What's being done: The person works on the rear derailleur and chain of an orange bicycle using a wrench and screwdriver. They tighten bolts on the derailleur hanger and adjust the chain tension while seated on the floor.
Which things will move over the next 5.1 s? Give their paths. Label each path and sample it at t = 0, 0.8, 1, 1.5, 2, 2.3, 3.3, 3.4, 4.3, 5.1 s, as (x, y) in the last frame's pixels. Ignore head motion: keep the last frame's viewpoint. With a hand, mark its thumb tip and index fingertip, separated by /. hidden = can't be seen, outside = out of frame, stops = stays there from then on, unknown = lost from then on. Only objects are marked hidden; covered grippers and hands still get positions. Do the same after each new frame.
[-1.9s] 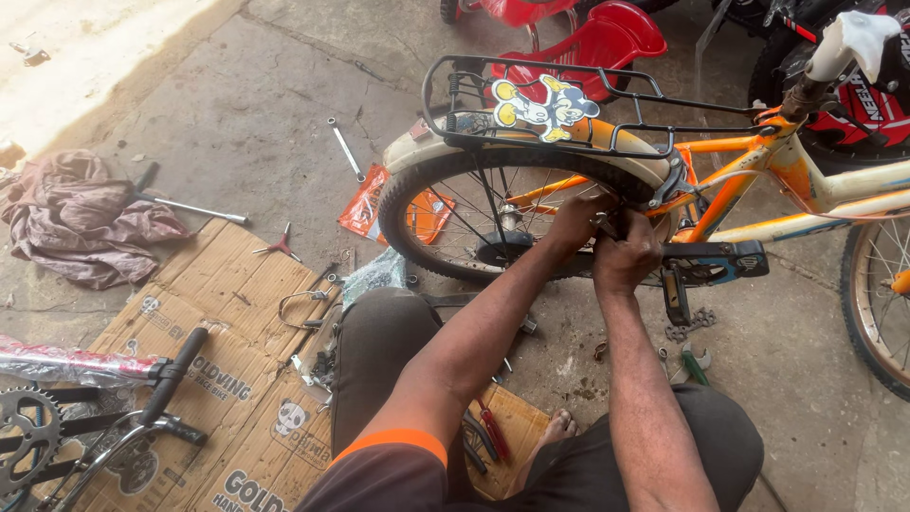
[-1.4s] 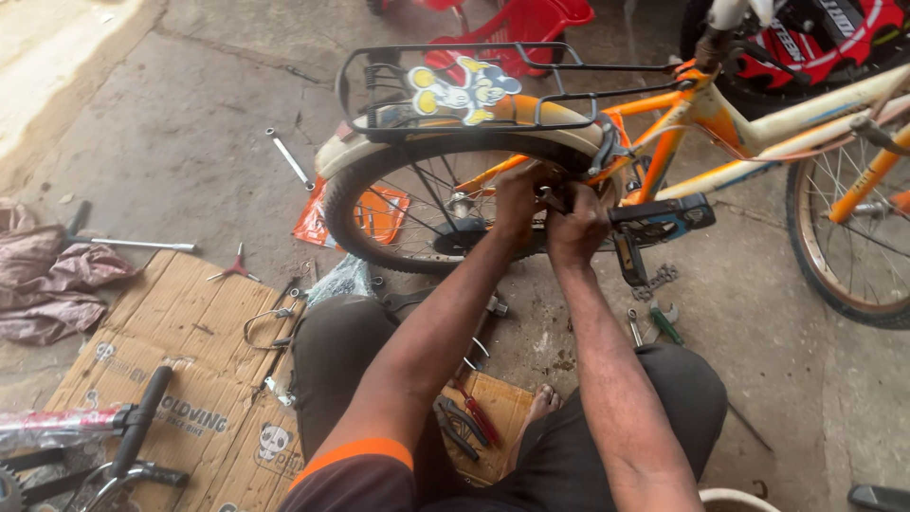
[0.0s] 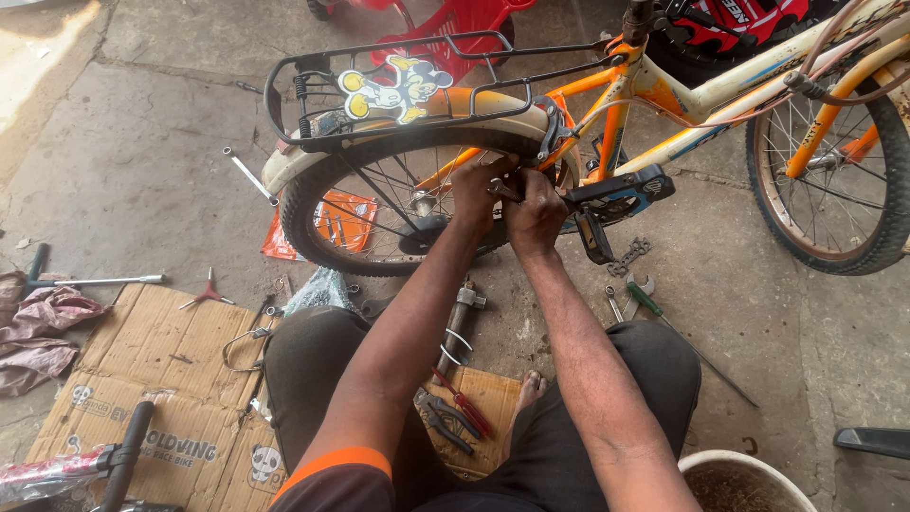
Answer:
small silver combination wrench: (506, 191) (559, 213) (574, 214) (596, 210) (606, 211) (599, 224) (613, 250) (613, 252) (616, 237) (599, 243)
left hand: (511, 159)/(514, 155) (572, 199)/(570, 181) (578, 203)/(586, 181) (601, 202)/(603, 185) (602, 197)/(604, 188) (589, 201)/(588, 199) (614, 238)/(615, 238) (603, 243)/(604, 240) (584, 218)/(582, 212) (573, 207)/(579, 208)
right hand: (511, 176)/(521, 171) (564, 201)/(578, 194) (579, 204)/(596, 194) (603, 198)/(614, 192) (629, 205)/(628, 193) (622, 215)/(624, 202) (631, 235)/(643, 223) (632, 237)/(641, 228) (640, 226)/(645, 212) (609, 231)/(622, 225)

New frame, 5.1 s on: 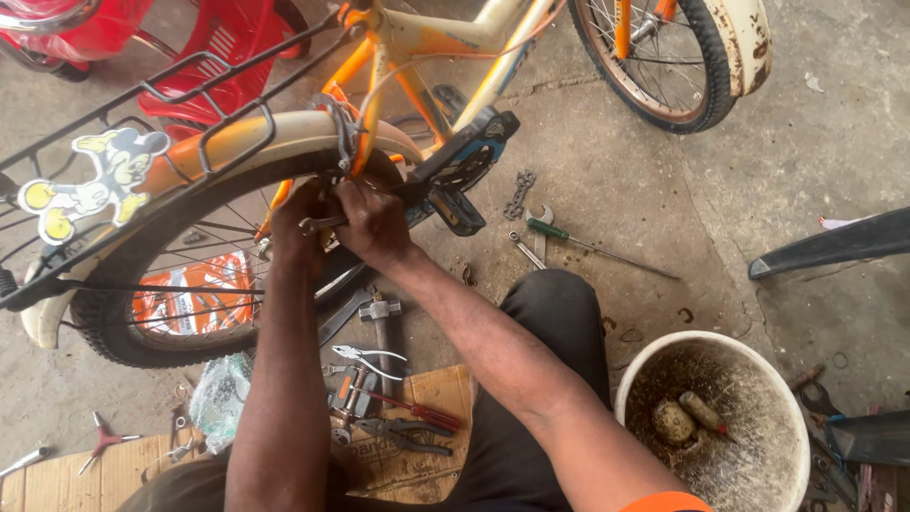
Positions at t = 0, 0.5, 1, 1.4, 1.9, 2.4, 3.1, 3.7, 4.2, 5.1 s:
small silver combination wrench: (323, 223) (355, 221) (366, 210) (432, 208) (384, 195) (387, 199) (388, 190) (374, 185) stops
left hand: (313, 187)/(321, 185) (345, 203)/(354, 189) (354, 178)/(361, 169) (357, 164)/(378, 165) (360, 164)/(381, 161) (361, 159)/(383, 160) (362, 155)/(381, 161) (355, 157)/(367, 154) (355, 153)/(368, 166) (354, 148)/(367, 160)
right hand: (332, 204)/(337, 192) (356, 198)/(361, 188) (364, 187)/(366, 174) (408, 183)/(402, 169) (385, 178)/(394, 165) (371, 189)/(381, 161) (381, 169)/(384, 157) (363, 171)/(375, 156) (368, 164)/(373, 149) (370, 163)/(375, 151)

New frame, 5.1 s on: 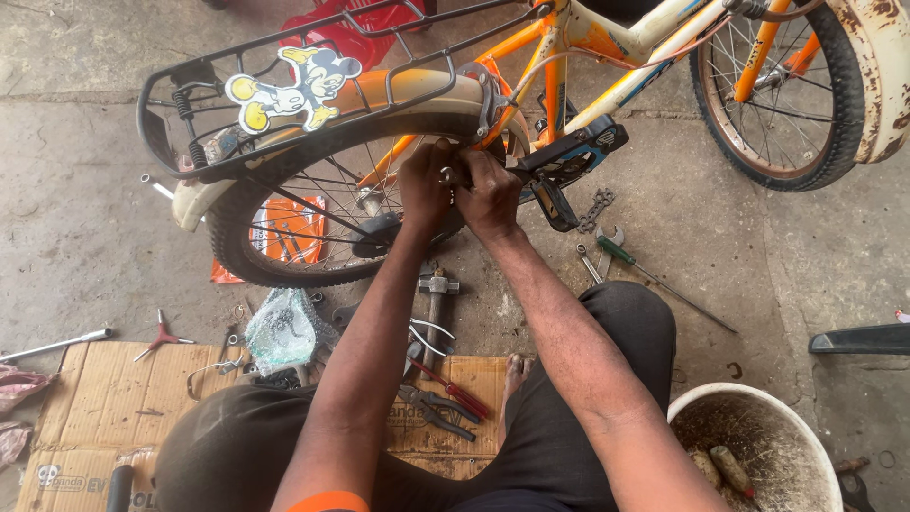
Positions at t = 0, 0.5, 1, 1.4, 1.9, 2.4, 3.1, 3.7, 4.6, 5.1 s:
small silver combination wrench: (452, 176) (457, 173) (476, 177) (504, 160) (491, 161) (503, 154) (510, 148) (520, 157) (505, 151) (492, 180)
left hand: (442, 143)/(449, 156) (436, 141)/(444, 160) (431, 154)/(434, 165) (461, 151)/(458, 165) (460, 152)/(453, 170) (467, 146)/(459, 169) (468, 131)/(459, 158) (467, 126)/(473, 142) (463, 152)/(457, 168) (457, 171)/(451, 185)
right hand: (455, 161)/(463, 151) (455, 163)/(461, 155) (460, 166)/(467, 157) (476, 160)/(483, 155) (476, 168)/(481, 158) (478, 166)/(477, 160) (480, 151)/(474, 158) (483, 161)/(482, 158) (490, 153)/(476, 126) (462, 169)/(463, 172)

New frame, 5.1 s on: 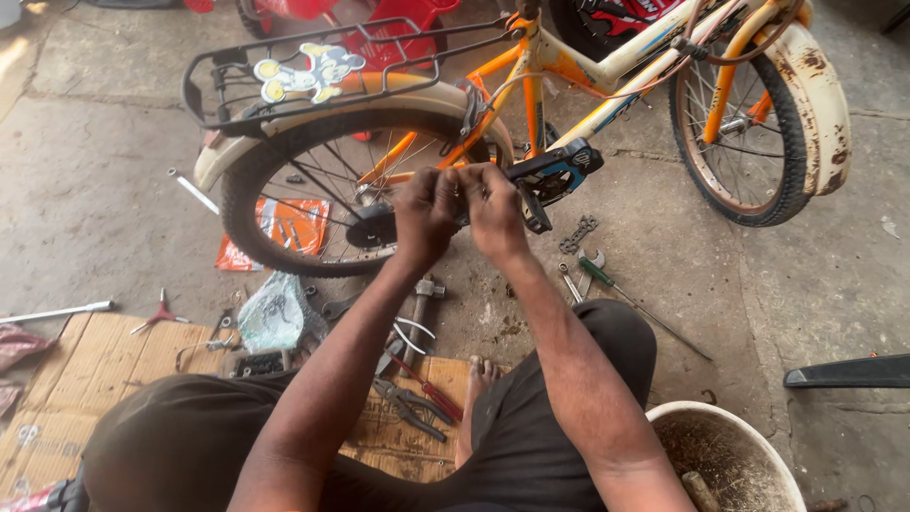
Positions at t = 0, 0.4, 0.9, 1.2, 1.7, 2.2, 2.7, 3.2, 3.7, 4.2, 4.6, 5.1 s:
orange and white bicycle: (533, 111) (533, 111) (533, 111) (533, 111) (522, 71) (484, 95) (470, 77) (509, 100) stops
small silver combination wrench: (483, 185) (467, 208) (417, 232) (361, 253) (232, 10) (293, 33) (356, 103) (421, 175) (452, 175) (442, 182) (441, 192) (451, 188)
small black brake pad: (296, 179) (296, 179) (296, 179) (296, 179) (296, 179) (277, 178) (203, 114) (310, 148) (439, 189) (428, 190) (431, 197) hidden
left hand: (453, 174)/(448, 188) (427, 205)/(425, 203) (361, 296)/(363, 294) (310, 288)/(305, 291) (266, 180)/(267, 173) (282, 178)/(286, 178) (200, 100)/(199, 96) (340, 156)/(333, 131) (437, 190)/(435, 172) (422, 187)/(423, 176) (425, 196)/(426, 185) (414, 146)/(416, 150)
right hand: (457, 171)/(459, 177) (451, 232)/(459, 210) (410, 228)/(397, 193) (380, 261)/(355, 231) (282, 24)/(268, 14) (317, 48)/(301, 23) (254, 27)/outside (413, 189)/(409, 198) (446, 183)/(443, 193) (435, 190)/(434, 188) (438, 176)/(427, 198) (454, 169)/(450, 188)

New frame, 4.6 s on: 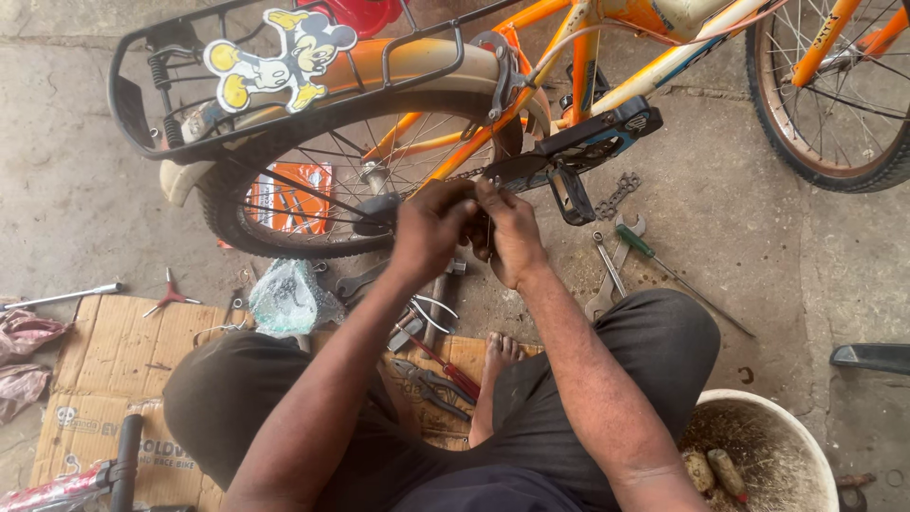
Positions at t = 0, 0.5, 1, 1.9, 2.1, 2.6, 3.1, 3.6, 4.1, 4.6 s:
small silver combination wrench: (493, 213) (502, 199) (476, 227) (489, 279) stops
T-handle socket wrench: hidden hidden hidden (413, 304) (451, 265) (506, 178) (499, 165) (494, 159) (488, 145) (492, 158)
left hand: (469, 201)/(468, 185) (453, 135)/(454, 136) (472, 135)/(469, 129) (440, 163)/(434, 163) (445, 170)/(441, 172) (501, 170)/(514, 177) (497, 157)/(525, 167) (516, 145)/(547, 164) (525, 147)/(534, 167) (510, 156)/(508, 182)
right hand: (487, 184)/(470, 203) (503, 165)/(497, 185) (461, 226)/(474, 239) (408, 320)/(410, 290) (461, 292)/(454, 268) (516, 220)/(534, 172) (508, 210)/(527, 183) (512, 219)/(522, 191) (516, 221)/(522, 196) (501, 231)/(520, 202)

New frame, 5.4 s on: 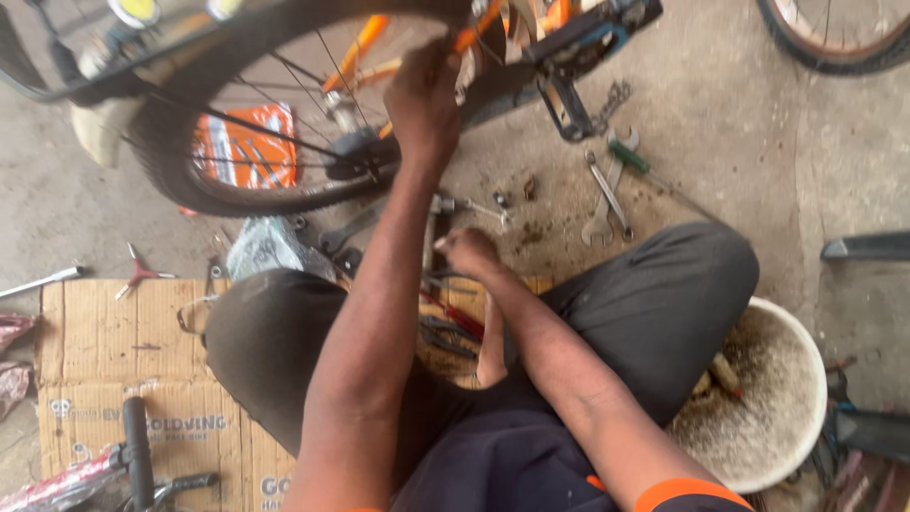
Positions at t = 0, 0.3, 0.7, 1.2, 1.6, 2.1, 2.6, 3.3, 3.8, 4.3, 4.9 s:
orange and white bicycle: (555, 11) (555, 11) (555, 11) outside (541, 4) outside outside outside (612, 36) (646, 116) (657, 54)
left hand: (452, 58)/(442, 39) (445, 54)/(440, 41) (447, 57)/(445, 40) (480, 42)/(475, 52) (471, 72)/(474, 80) (461, 55)/(461, 62) (466, 54)/(464, 72) (467, 69)/(464, 88) (484, 86)/(479, 101) (494, 110)/(485, 101) (471, 133)/(472, 123)
right hand: (431, 233)/(436, 242) (475, 192)/(492, 156) (479, 182)/(479, 176) (487, 163)/(478, 151) outside outside outside outside outside (704, 38)/(704, 41) (487, 220)/(485, 197)

